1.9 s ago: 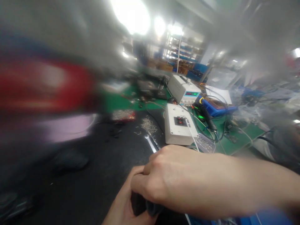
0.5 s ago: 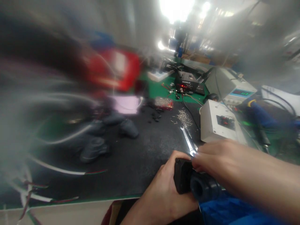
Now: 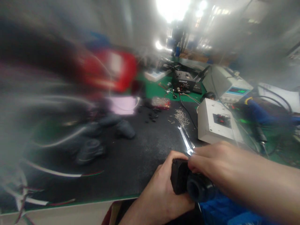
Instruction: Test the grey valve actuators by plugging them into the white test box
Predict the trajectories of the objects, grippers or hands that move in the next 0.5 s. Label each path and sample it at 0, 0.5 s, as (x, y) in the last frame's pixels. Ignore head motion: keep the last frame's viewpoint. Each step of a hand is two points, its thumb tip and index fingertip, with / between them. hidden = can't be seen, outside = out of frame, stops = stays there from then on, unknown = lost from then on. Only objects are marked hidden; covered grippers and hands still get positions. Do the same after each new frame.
left hand: (195, 199)/(190, 166) (191, 195)/(184, 161)
right hand: (206, 168)/(200, 178) (232, 137)/(228, 136)

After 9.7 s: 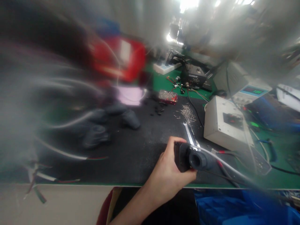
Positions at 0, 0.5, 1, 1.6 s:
grey valve actuator with white cable: (189, 157) (184, 151) (181, 149) (169, 148)
left hand: (194, 172)/(187, 146) (196, 156)/(180, 139) (182, 151)/(181, 138) (162, 147)/(165, 135)

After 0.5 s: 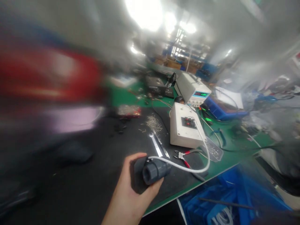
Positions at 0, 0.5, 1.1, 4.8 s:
grey valve actuator with white cable: (148, 172) (142, 172) (132, 173) (133, 175)
left hand: (159, 173)/(143, 158) (143, 174)/(141, 158) (124, 175)/(125, 159) (118, 181)/(123, 166)

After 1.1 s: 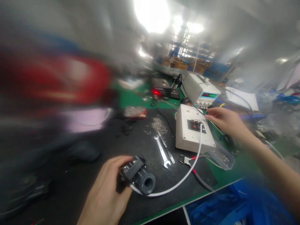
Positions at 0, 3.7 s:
left hand: (129, 176)/(131, 161) (123, 182)/(128, 167)
right hand: (208, 117)/(209, 114) (200, 115)/(201, 117)

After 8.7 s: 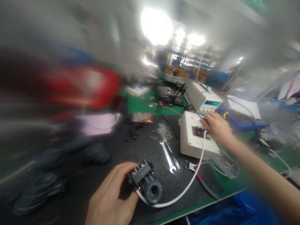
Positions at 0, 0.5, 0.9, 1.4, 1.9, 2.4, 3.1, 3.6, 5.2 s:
left hand: (132, 183)/(135, 169) (133, 183)/(135, 168) (132, 183)/(135, 168) (133, 182)/(134, 166) (133, 184)/(134, 167) (133, 183)/(134, 166) (134, 182)/(133, 165) (132, 179)/(134, 164) (214, 144)/(213, 135)
right hand: (202, 120)/(205, 123) (202, 120)/(205, 122) (203, 120)/(205, 122) (202, 120)/(205, 122) (203, 120)/(204, 122) (203, 120)/(204, 122) (203, 119)/(202, 121) (208, 139)/(212, 141) (212, 144)/(211, 143)

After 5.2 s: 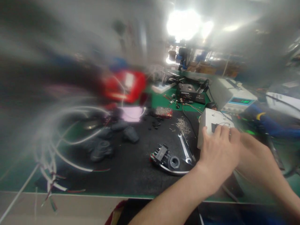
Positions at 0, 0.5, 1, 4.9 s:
left hand: (235, 141)/(235, 131) (232, 141)/(233, 138) (230, 138)/(232, 136) (29, 133)/(27, 123)

